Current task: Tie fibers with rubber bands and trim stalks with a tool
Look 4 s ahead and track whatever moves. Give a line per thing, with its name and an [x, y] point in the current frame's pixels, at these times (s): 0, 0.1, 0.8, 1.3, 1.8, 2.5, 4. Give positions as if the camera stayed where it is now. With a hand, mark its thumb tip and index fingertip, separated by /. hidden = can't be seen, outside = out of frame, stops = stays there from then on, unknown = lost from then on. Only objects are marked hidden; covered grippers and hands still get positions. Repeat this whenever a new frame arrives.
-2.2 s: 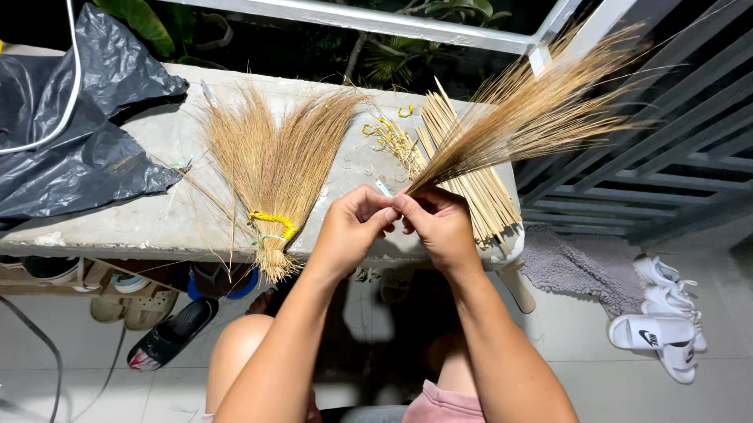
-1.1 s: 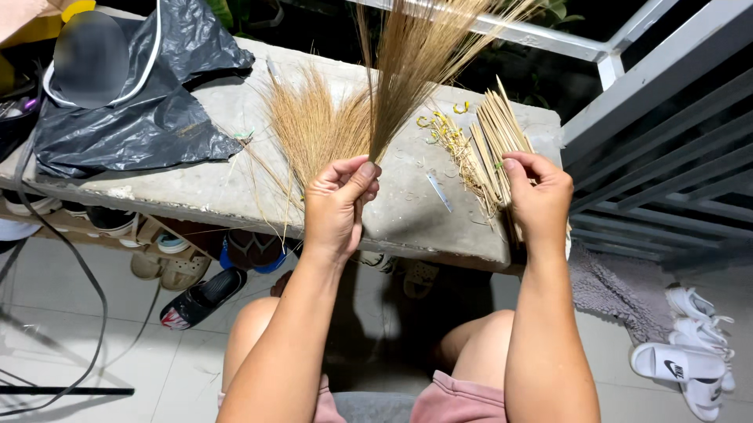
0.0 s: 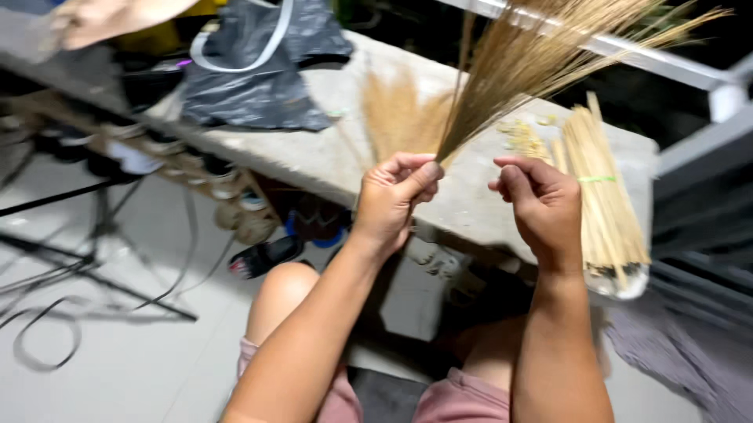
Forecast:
long bundle of tan broom fibers: [508, 73] [453, 59] outside outside outside outside [555, 111]
tan paper sheet: [118, 16] [118, 16] [118, 16] [118, 16] outside outside [150, 10]
left hand: [435, 165]/[430, 157] [396, 166]/[391, 156] [155, 110]/[151, 107] [129, 47]/[124, 46] outside outside [429, 172]/[428, 162]
right hand: [505, 169]/[497, 160] [463, 158]/[456, 146] [248, 107]/[230, 94] [197, 46]/[194, 36] [176, 5]/outside [182, 11]/[187, 9] [536, 197]/[537, 191]

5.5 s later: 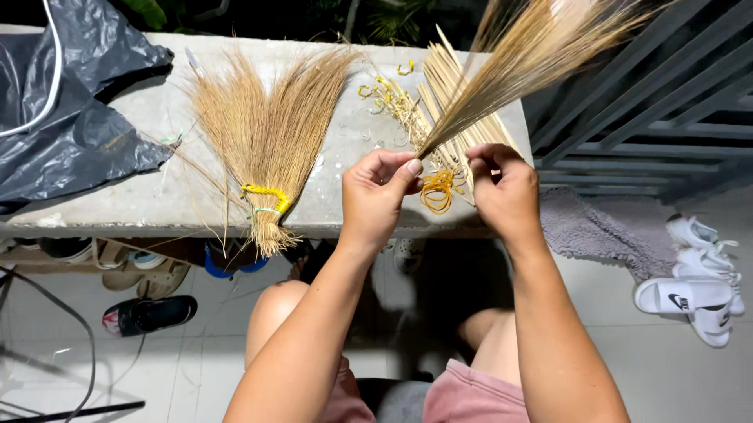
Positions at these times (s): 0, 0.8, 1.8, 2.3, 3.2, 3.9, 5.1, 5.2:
long bundle of tan broom fibers: [506, 76] [502, 76] [516, 76] [424, 31] [555, 110] [472, 63] [535, 76] [548, 91]
single yellow-orange rubber band: hidden hidden [458, 162] [507, 171] [443, 182] [441, 182] hidden hidden
left hand: [416, 162]/[414, 155] [430, 155]/[426, 150] [431, 159]/[431, 155] [400, 150]/[401, 145] [429, 185]/[435, 177] [420, 170]/[418, 165] [439, 179]/[435, 173] [444, 182]/[440, 176]
right hand: [479, 162]/[469, 156] [457, 164]/[452, 164] [453, 150]/[450, 158] [533, 141]/[534, 138] [445, 176]/[443, 181] [458, 176]/[460, 146] [439, 173]/[443, 174] [439, 171]/[441, 173]

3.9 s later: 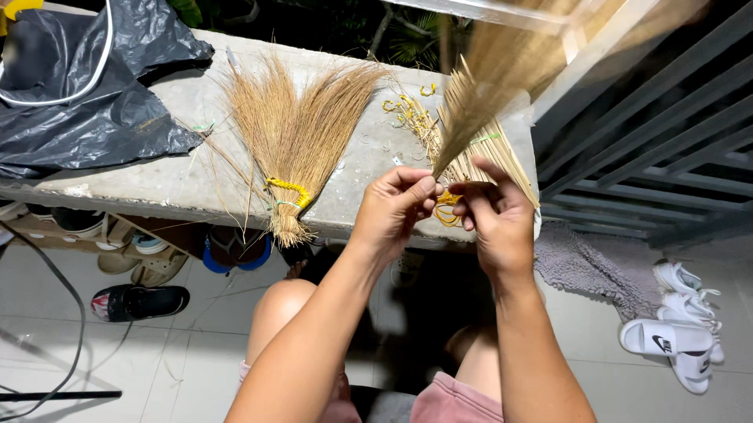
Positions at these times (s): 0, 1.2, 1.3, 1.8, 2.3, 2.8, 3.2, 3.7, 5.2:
long bundle of tan broom fibers: [492, 88] [546, 106] [556, 120] [549, 113] [549, 117] [558, 122] [625, 208] [565, 134] [609, 225]
left hand: [434, 179]/[432, 174] [449, 190]/[446, 185] [454, 193]/[450, 187] [446, 188]/[443, 182] [448, 188]/[441, 167] [443, 187]/[444, 180] [459, 235]/[472, 226] [453, 210]/[454, 203] [460, 252]/[479, 243]
right hand: [469, 188]/[473, 161] [449, 185]/[453, 186] [450, 183]/[452, 185] [453, 189]/[460, 186] [452, 189]/[459, 188] [460, 205]/[453, 206] [456, 163]/[473, 169] [475, 198]/[470, 188] [440, 213]/[438, 221]

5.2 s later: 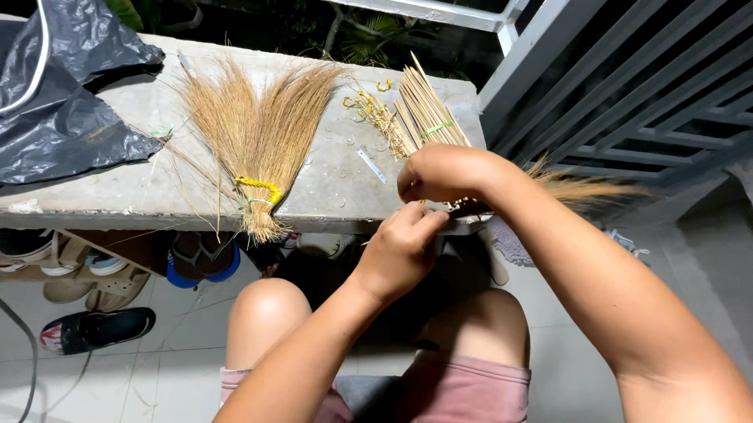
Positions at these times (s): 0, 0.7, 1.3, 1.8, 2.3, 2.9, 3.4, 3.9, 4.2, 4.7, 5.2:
long bundle of tan broom fibers: [553, 190] [506, 111] [513, 130] [507, 131] [567, 184] [525, 116] [503, 118] [549, 169] [502, 119] [508, 135] [540, 170]
single yellow-orange rubber band: hidden [421, 194] [423, 201] [419, 201] [420, 210] [422, 219] [421, 207] [417, 218] [415, 224] [417, 207] [416, 206]
left hand: [430, 230]/[446, 219] [420, 193]/[420, 187] [420, 197]/[421, 190] [415, 197]/[419, 190] [430, 229]/[439, 224] [416, 202]/[423, 196] [417, 200]/[422, 193] [423, 239]/[436, 216] [409, 204]/[417, 197] [408, 203]/[416, 197] [418, 234]/[434, 219]
right hand: [408, 196]/[407, 204] [425, 196]/[419, 198] [422, 205]/[419, 201] [420, 209]/[418, 206] [432, 177]/[431, 176] [449, 178]/[442, 175] [429, 225]/[424, 222] [409, 182]/[416, 189] [436, 199]/[433, 198] [432, 227]/[426, 222] [406, 176]/[430, 186]

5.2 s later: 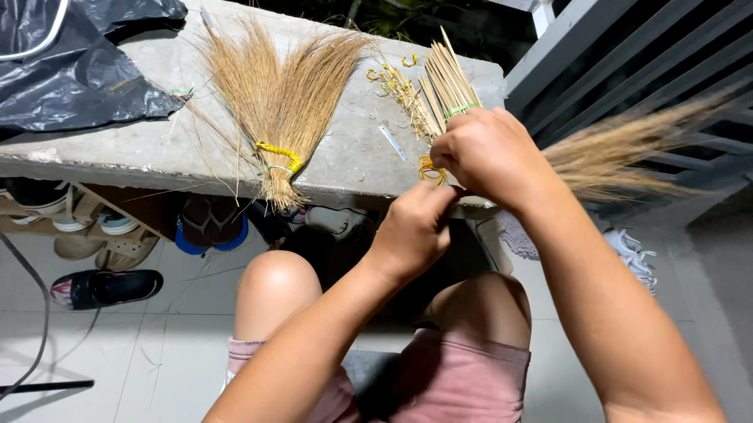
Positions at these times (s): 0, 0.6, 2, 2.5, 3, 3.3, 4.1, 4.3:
long bundle of tan broom fibers: [576, 155] [541, 107] [545, 117] [541, 130] [566, 151] [538, 112] [539, 116] [532, 117]
left hand: [441, 214]/[459, 199] [431, 182]/[439, 173] [442, 186]/[447, 176] [435, 191]/[445, 185] [441, 201]/[451, 199] [434, 187]/[441, 179] [429, 187]/[436, 179] [428, 185]/[433, 177]
right hand: [434, 153]/[458, 165] [437, 194]/[434, 186] [447, 192]/[444, 189] [444, 201]/[443, 197] [441, 149]/[431, 148] [450, 208]/[452, 193] [434, 212]/[425, 210] [441, 214]/[433, 212]

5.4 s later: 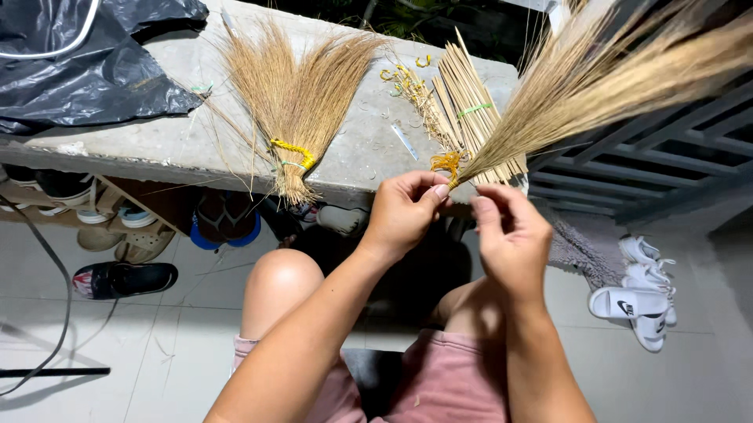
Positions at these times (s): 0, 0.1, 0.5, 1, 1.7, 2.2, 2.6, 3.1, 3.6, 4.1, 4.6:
long bundle of tan broom fibers: [553, 108] [557, 109] [549, 117] [553, 126] [585, 151] [567, 133] [560, 212] [621, 340] [572, 369] [507, 320] [491, 288]
single yellow-orange rubber band: [453, 186] [458, 188] [455, 187] [454, 201] [460, 196] [464, 193] [465, 226] [485, 276] [476, 321] [430, 290] [422, 271]
left hand: [446, 189]/[452, 182] [449, 190]/[455, 185] [448, 190]/[453, 181] [444, 193]/[451, 185] [453, 199]/[460, 193] [452, 195]/[461, 185] [447, 220]/[446, 217] [462, 306]/[485, 293] [434, 341]/[439, 346] [392, 312]/[402, 309] [381, 289]/[392, 286]
right hand: [480, 197]/[477, 189] [453, 200]/[450, 201] [472, 214]/[465, 204] [460, 224]/[452, 225] [452, 176]/[447, 172] [458, 210]/[455, 206] [482, 261]/[473, 259] [477, 224]/[471, 229] [484, 221]/[476, 225] [452, 223]/[441, 228] [444, 229]/[437, 234]

